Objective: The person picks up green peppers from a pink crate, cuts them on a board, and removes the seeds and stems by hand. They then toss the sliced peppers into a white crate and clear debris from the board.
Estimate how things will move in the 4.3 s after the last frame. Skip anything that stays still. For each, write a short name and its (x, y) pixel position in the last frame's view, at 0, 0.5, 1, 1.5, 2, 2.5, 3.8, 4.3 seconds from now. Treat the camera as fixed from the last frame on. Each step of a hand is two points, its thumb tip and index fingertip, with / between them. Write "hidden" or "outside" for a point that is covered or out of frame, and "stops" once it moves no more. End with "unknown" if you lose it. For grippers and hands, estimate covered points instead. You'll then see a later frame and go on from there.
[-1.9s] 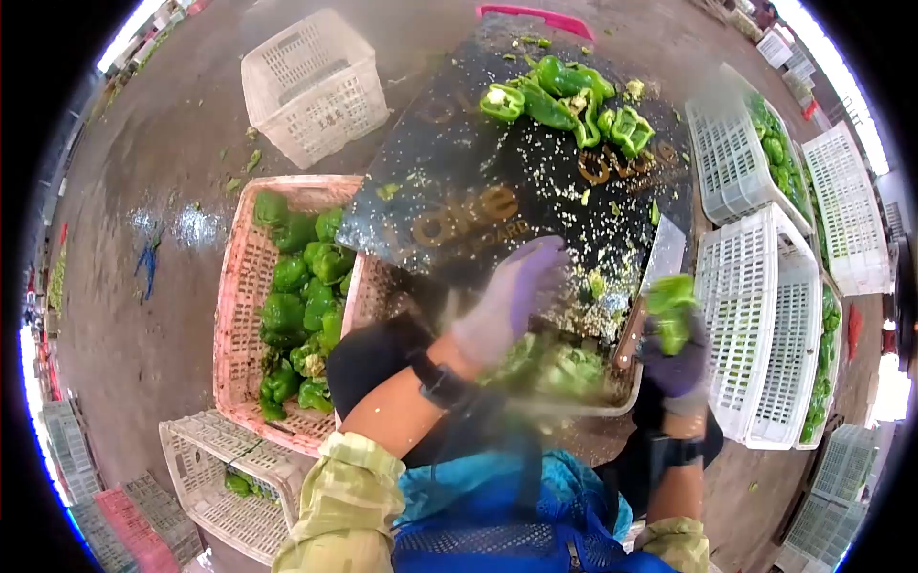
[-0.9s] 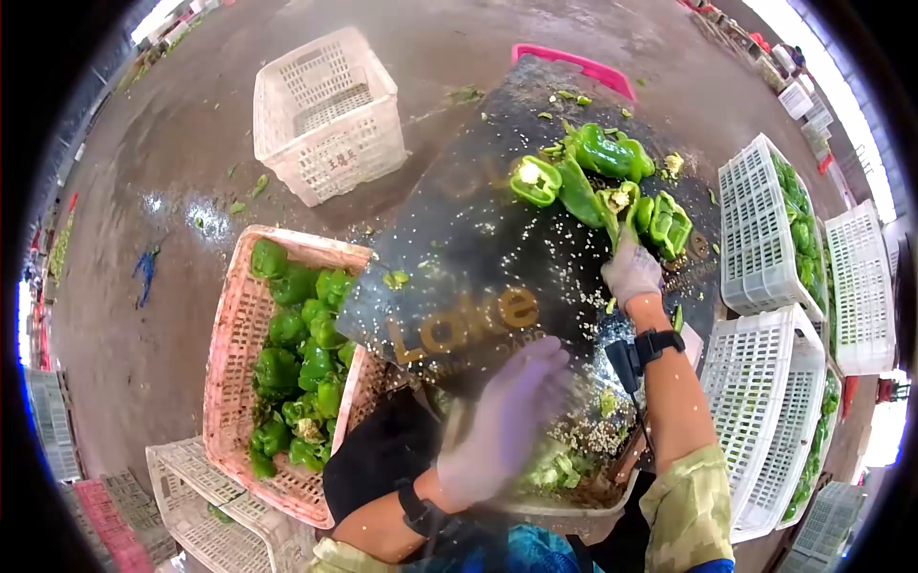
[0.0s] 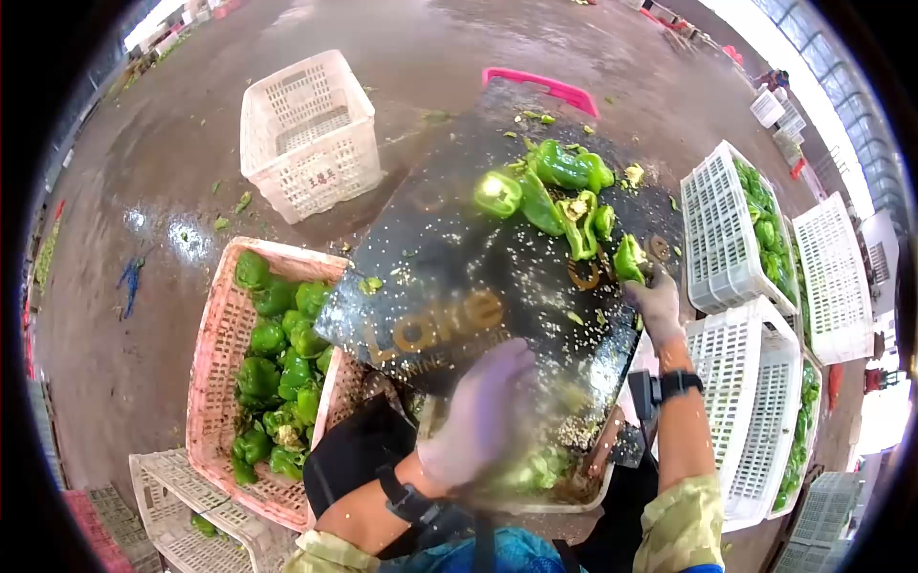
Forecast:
wide green pepper half: (630, 259) (620, 398) hidden hidden hidden hidden hidden hidden
small green pepper half: (604, 222) (604, 222) (604, 222) (602, 220) (542, 420) (542, 446) hidden hidden
left hand: (514, 365)/(523, 343) (514, 373)/(553, 369) (492, 349)/(519, 344) (480, 330)/(505, 327) (548, 442)/(560, 375) (544, 470)/(562, 406) (457, 338)/(478, 329) (483, 345)/(505, 336)
right hand: (631, 284)/(639, 268) (653, 441)/(645, 441) (679, 301)/(684, 278) (596, 232)/(616, 221) (540, 450)/(550, 403) (532, 471)/(539, 432) (581, 439)/(586, 404) (565, 468)/(564, 446)

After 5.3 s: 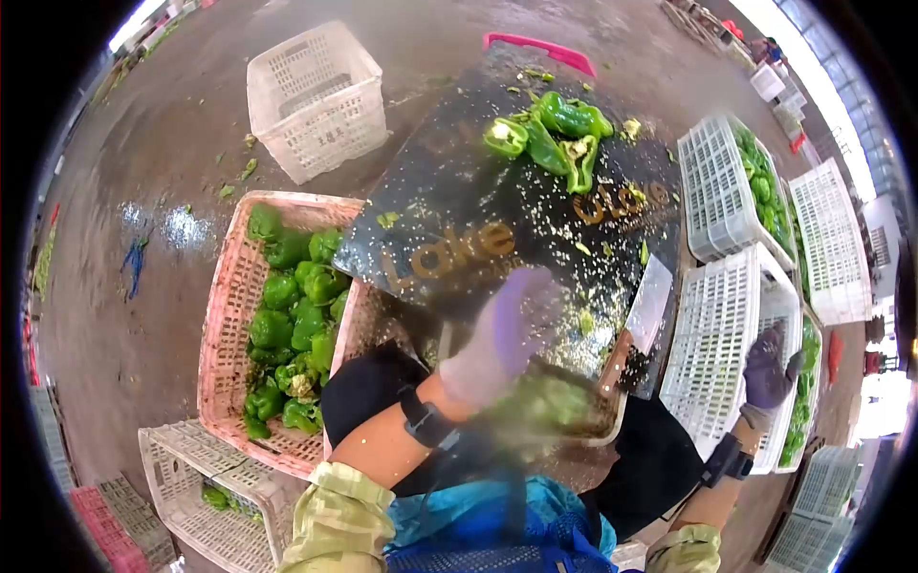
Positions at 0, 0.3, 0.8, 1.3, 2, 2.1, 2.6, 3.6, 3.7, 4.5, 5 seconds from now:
long curved green pepper half: (579, 162) (579, 162) (579, 162) (580, 151) (574, 331) (575, 354) (555, 356) (536, 332) (546, 336) (568, 345) hidden
left hand: (524, 275)/(550, 276) (502, 240)/(530, 244) (504, 240)/(528, 241) (497, 241)/(515, 238) (573, 292)/(605, 293) (586, 310)/(615, 311) (564, 309)/(574, 303) (514, 261)/(576, 252) (529, 267)/(583, 262) (546, 323)/(542, 285) (398, 223)/(402, 206)
right hand: (792, 346)/(779, 315) (596, 210)/(598, 184) (600, 204)/(604, 195) (583, 185)/(591, 166) (596, 362)/(590, 332) (581, 372)/(577, 348) (553, 371)/(550, 358) (560, 368)/(595, 316) (555, 352)/(582, 309) (582, 358)/(590, 338) (555, 198)/(567, 158)

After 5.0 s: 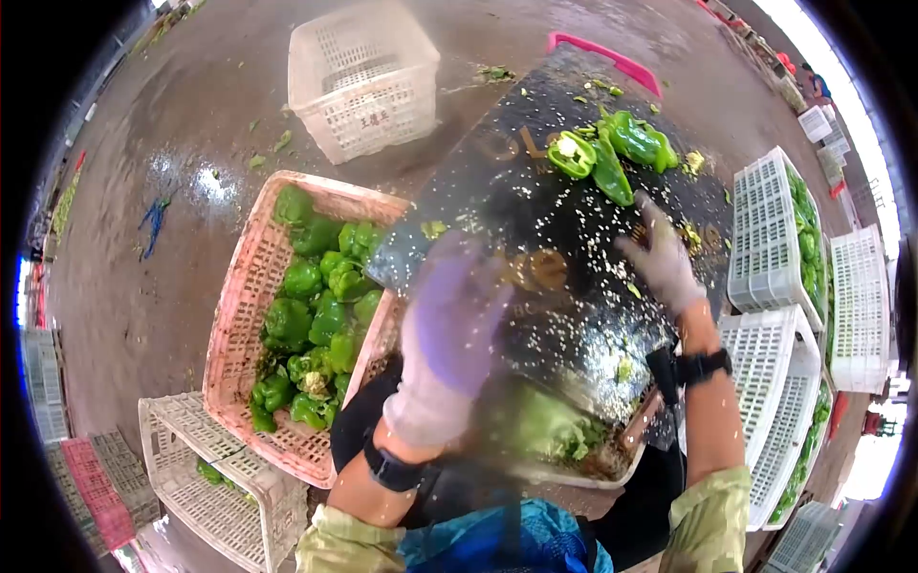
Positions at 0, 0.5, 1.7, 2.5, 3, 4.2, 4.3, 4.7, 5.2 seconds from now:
long pointed green pepper half: (610, 170) (607, 195) (610, 418) (598, 410) (594, 412) (587, 372) (590, 375) (585, 375) (608, 389)
left hand: (457, 260)/(462, 235) (451, 241)/(473, 228) (624, 435)/(644, 383) (608, 373)/(614, 360) (604, 372)/(603, 361) (575, 362)/(575, 337) (578, 375)/(575, 344) (562, 333)/(562, 323) (598, 366)/(585, 338)
right hand: (621, 239)/(640, 195) (613, 217)/(626, 190) (583, 467)/(606, 414) (610, 462)/(613, 450) (604, 467)/(604, 459) (597, 395)/(595, 379) (599, 401)/(596, 385) (594, 452)/(604, 435) (622, 397)/(693, 356)

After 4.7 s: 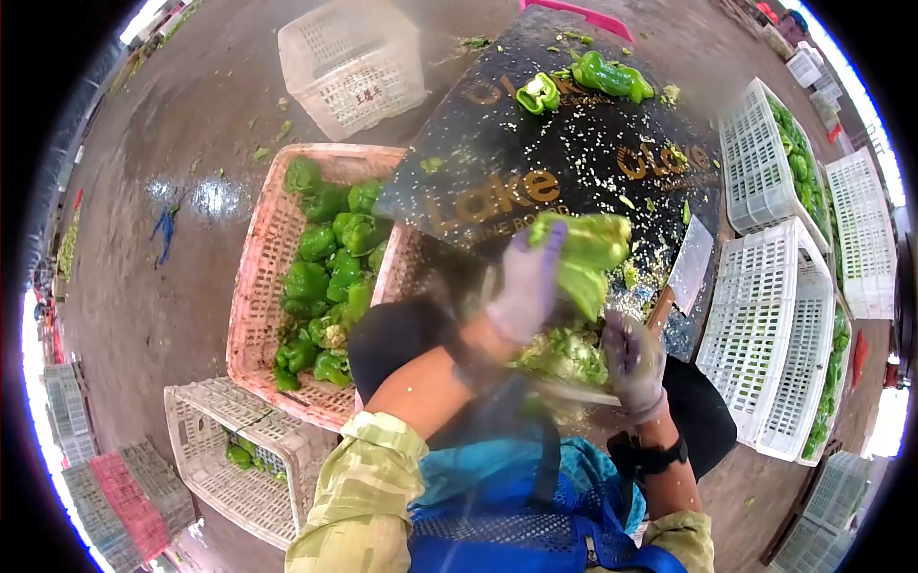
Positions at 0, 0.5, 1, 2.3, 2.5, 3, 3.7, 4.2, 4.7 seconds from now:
long pointed green pepper half: (584, 258) (604, 258) (602, 285) (618, 310) (568, 307) hidden hidden hidden hidden
short round green pepper half: (538, 95) (538, 95) (538, 95) (538, 95) (538, 95) (538, 95) (532, 85) (552, 161) (612, 269)
left hand: (553, 216)/(555, 217) (587, 228)/(577, 223) (598, 243)/(608, 248) (583, 260)/(588, 234) (481, 171)/(483, 157) (450, 151)/(450, 134) (459, 144)/(466, 133) (572, 175)/(538, 131) (614, 227)/(643, 242)
right hand: (607, 338)/(613, 313) (620, 264)/(681, 223) (644, 262)/(642, 248) (642, 305)/(649, 288) (574, 359)/(572, 326) (541, 338)/(539, 320) (551, 117)/(538, 96) (579, 137)/(562, 149) (613, 309)/(611, 266)

